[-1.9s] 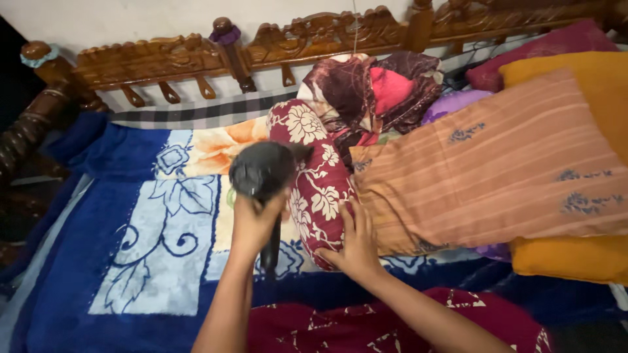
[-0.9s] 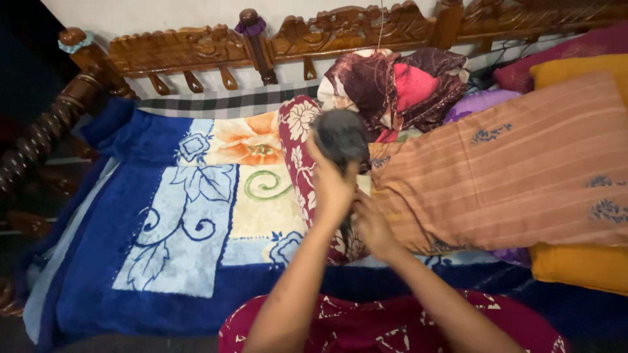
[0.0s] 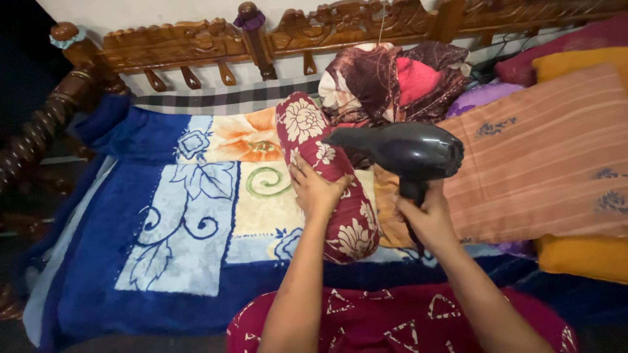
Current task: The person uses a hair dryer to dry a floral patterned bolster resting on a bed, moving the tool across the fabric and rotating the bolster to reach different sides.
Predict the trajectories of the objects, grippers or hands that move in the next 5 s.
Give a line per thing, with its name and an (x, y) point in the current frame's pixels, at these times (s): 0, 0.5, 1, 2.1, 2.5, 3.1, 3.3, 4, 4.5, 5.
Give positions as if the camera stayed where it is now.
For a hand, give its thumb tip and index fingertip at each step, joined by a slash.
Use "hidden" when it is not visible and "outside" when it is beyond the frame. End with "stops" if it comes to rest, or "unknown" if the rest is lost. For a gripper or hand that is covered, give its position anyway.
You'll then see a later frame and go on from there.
black hair dryer: (407, 160) (336, 84) (367, 82) (355, 90) (424, 159) (369, 112) (354, 97) (401, 127) (350, 97) (337, 81)
maroon floral bolster: (326, 176) (318, 180) (317, 176) stops
left hand: (352, 178)/(293, 154) (342, 182)/(288, 161) (339, 181)/(285, 160) (338, 181)/(283, 160) (336, 180)/(281, 161) (333, 181)/(278, 163) (333, 181)/(279, 164) (334, 181)/(285, 160) (339, 180)/(285, 158) (341, 180)/(289, 157)
right hand: (399, 199)/(413, 181) (331, 108)/(352, 101) (368, 117)/(377, 100) (347, 110)/(353, 114) (426, 194)/(430, 192) (362, 141)/(368, 138) (347, 122)/(353, 120) (397, 172)/(415, 141) (345, 137)/(363, 100) (331, 118)/(352, 103)

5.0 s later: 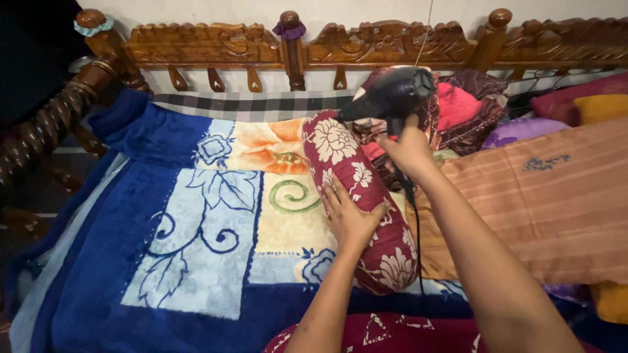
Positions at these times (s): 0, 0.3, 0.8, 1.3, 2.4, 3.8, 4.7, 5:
black hair dryer: (392, 103) (456, 160) (453, 173) (380, 123) (386, 144) (535, 186) (484, 184) (549, 202)
maroon floral bolster: (358, 198) (361, 199) (364, 197) (365, 199) (373, 194) (400, 191) stops
left hand: (386, 206)/(331, 177) (384, 201)/(330, 177) (393, 210)/(330, 181) (391, 200)/(329, 178) (396, 186)/(348, 173) (444, 204)/(393, 166) (441, 237)/(387, 186) (429, 243)/(387, 189)
right hand: (383, 140)/(405, 127) (449, 207)/(470, 180) (448, 223)/(468, 195) (381, 166)/(406, 132) (395, 183)/(413, 155) (515, 221)/(521, 222) (474, 223)/(492, 202) (554, 257)/(563, 214)

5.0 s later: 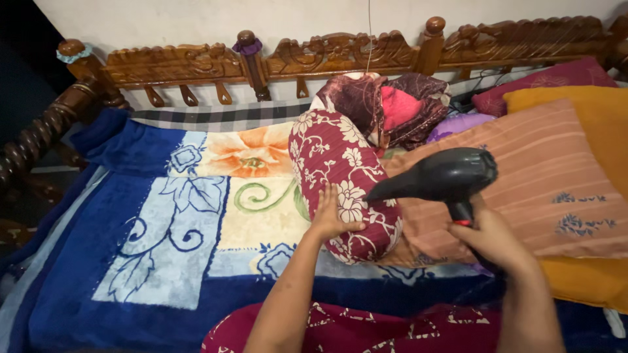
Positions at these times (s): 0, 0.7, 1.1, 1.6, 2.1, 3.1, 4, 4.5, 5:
black hair dryer: (444, 182) (439, 173) (416, 179) (334, 125) (334, 154) (317, 141) (287, 190) (288, 147) (266, 163)
maroon floral bolster: (342, 183) (346, 181) (339, 184) (327, 181) (330, 181) (342, 177) (341, 177) (344, 175) (337, 176)
left hand: (364, 227)/(330, 182) (364, 227)/(334, 180) (345, 240)/(322, 194) (351, 228)/(325, 193) (323, 194)/(316, 173) (333, 152)/(307, 137) (302, 198)/(304, 202) (303, 148)/(298, 153) (280, 159)/(274, 160)
right hand: (448, 227)/(458, 192) (420, 200)/(436, 193) (411, 217)/(431, 190) (339, 155)/(353, 138) (331, 184)/(343, 164) (350, 191)/(371, 169) (359, 188)/(373, 170) stops

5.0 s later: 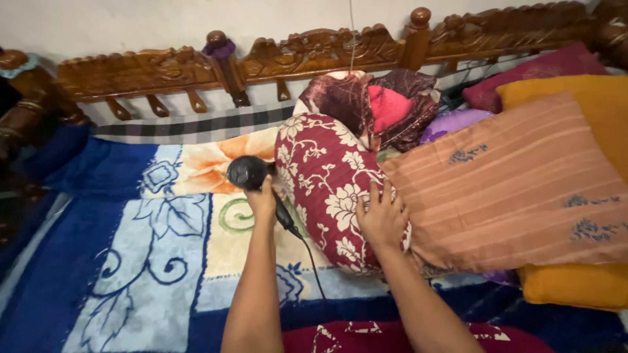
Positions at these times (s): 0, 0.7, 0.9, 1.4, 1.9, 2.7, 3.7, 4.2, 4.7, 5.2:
black hair dryer: (254, 180) (308, 187) (313, 176) (305, 122) (309, 180) (303, 148) (284, 150) (277, 196) (273, 170) (272, 220)
left hand: (270, 175)/(263, 177) (329, 192)/(328, 198) (331, 185)/(319, 184) (322, 130)/(300, 126) (324, 191)/(321, 190) (322, 152)/(289, 149) (304, 152)/(289, 155) (300, 196)/(293, 197) (290, 168)/(279, 171) (291, 215)/(286, 215)

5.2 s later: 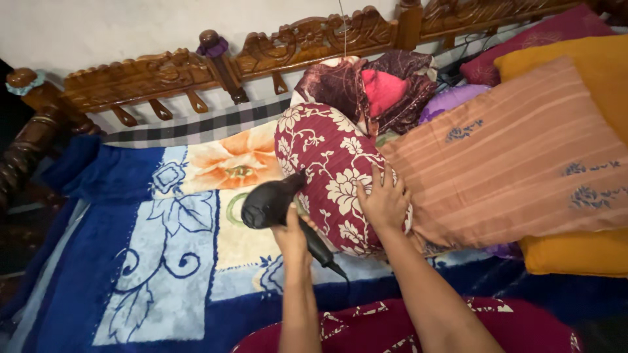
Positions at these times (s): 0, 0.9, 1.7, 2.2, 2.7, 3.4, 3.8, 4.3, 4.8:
black hair dryer: (276, 209) (268, 207) (290, 129) (284, 95) (268, 114) (307, 183) (323, 148) (314, 121) (325, 165)
left hand: (293, 204)/(289, 203) (280, 207)/(284, 210) (304, 133)/(280, 128) (301, 104)/(298, 107) (286, 111)/(286, 118) (327, 191)/(326, 198) (337, 159)/(314, 152) (331, 132)/(299, 125) (342, 174)/(315, 167)
right hand: (359, 183)/(376, 165) (366, 182)/(381, 164) (366, 183)/(381, 162) (366, 182)/(381, 163) (365, 183)/(380, 164) (370, 182)/(381, 164) (370, 184)/(384, 166) (374, 182)/(387, 165) (375, 183)/(389, 166)

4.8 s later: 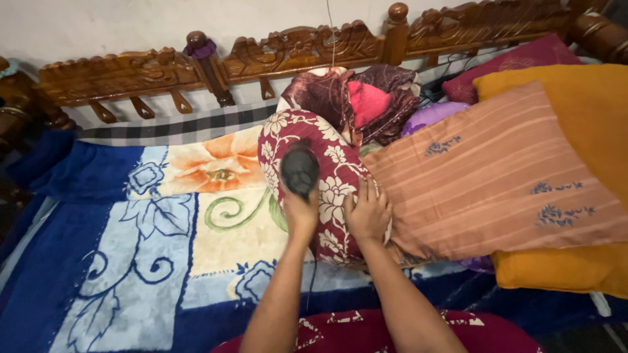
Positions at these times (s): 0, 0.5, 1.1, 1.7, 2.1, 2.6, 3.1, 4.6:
black hair dryer: (299, 175) (263, 119) (286, 173) (246, 145) (248, 170) (240, 137) (243, 162) (275, 182)
left hand: (316, 184)/(289, 176) (284, 126)/(276, 131) (305, 180)/(279, 176) (267, 150)/(260, 150) (269, 169)/(266, 172) (258, 134)/(257, 138) (262, 159)/(261, 164) (294, 182)/(295, 187)

